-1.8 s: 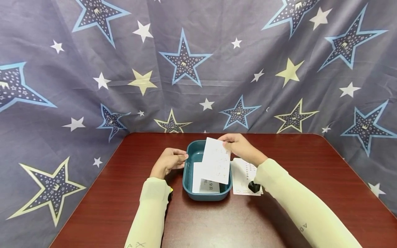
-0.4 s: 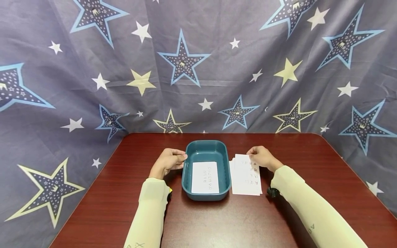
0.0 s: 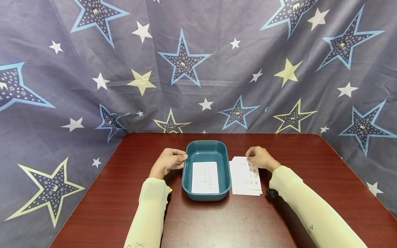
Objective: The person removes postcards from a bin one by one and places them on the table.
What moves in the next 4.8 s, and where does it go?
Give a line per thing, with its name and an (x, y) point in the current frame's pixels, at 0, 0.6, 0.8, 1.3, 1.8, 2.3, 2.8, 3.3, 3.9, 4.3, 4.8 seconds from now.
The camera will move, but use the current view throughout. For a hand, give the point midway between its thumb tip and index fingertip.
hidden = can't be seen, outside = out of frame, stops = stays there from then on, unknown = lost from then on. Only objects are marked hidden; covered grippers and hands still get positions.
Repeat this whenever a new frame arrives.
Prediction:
white postcard with two lines of black text: (205, 177) (205, 177) (205, 177) (205, 177) (205, 177) (205, 177) (205, 175) (205, 169) (204, 160) (224, 152) (243, 154)
right hand: (242, 157) (231, 152) (223, 150) (204, 154) (197, 165) (200, 171) (199, 170) (199, 159) (206, 143) (224, 137) (242, 143)

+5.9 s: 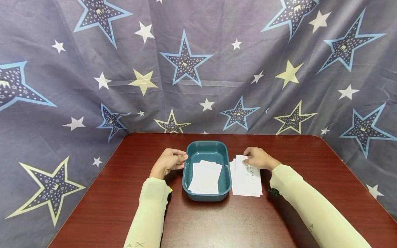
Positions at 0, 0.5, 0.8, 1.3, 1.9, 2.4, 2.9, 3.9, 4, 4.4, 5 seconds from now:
plain white postcard: (205, 178) (205, 178) (205, 178) (205, 178) (205, 178) (206, 176) (204, 177) (204, 163) (206, 159) (228, 148) (252, 161)
right hand: (238, 158) (235, 162) (234, 159) (214, 151) (199, 162) (200, 169) (201, 171) (205, 146) (208, 142) (227, 132) (242, 149)

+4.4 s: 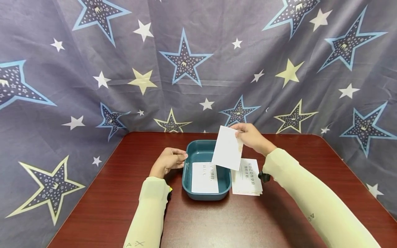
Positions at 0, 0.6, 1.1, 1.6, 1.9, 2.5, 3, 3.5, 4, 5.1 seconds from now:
plain white postcard: (228, 148) (252, 161) (250, 171) (246, 176) stops
white postcard with dark green text: (205, 177) (205, 177) (205, 177) (205, 177) (205, 177) (205, 177) (205, 177) (204, 176) (204, 176) (204, 164)
right hand: (227, 132) (242, 148) (241, 160) (239, 162) (232, 155) (202, 157) (200, 171) (201, 173) (201, 173) (205, 148)

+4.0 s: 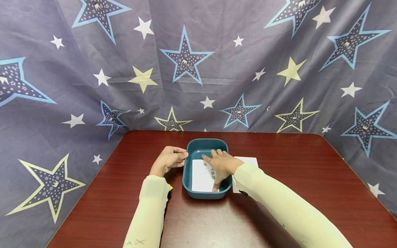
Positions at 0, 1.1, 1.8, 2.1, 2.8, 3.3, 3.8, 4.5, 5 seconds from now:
white postcard with dark green text: (205, 175) (205, 163) (235, 147) (247, 156) (251, 172) (249, 172) stops
right hand: (202, 172) (205, 146) (237, 134) (246, 141) (245, 155) (242, 156) (241, 152) (201, 156) (200, 167)

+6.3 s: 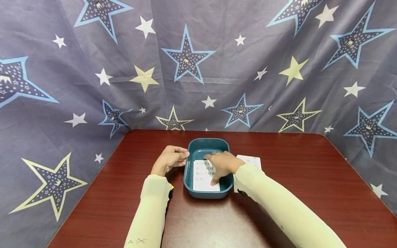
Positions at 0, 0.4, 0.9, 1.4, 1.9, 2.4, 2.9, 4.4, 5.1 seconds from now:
white postcard with four lines of black text: (207, 175) (206, 173) (206, 169) (214, 158) (241, 151) (252, 164) (251, 169) (248, 172) (248, 172)
right hand: (202, 169) (202, 169) (202, 158) (213, 141) (238, 135) (247, 148) (244, 159) (205, 152) (202, 169)

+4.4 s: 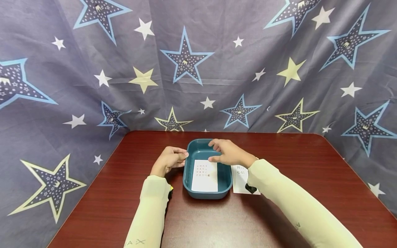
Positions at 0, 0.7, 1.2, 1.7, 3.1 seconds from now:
white postcard with small red text: (205, 176) (205, 176) (204, 176) (204, 176) (226, 145)
right hand: (204, 153) (202, 170) (202, 170) (203, 173) (231, 132)

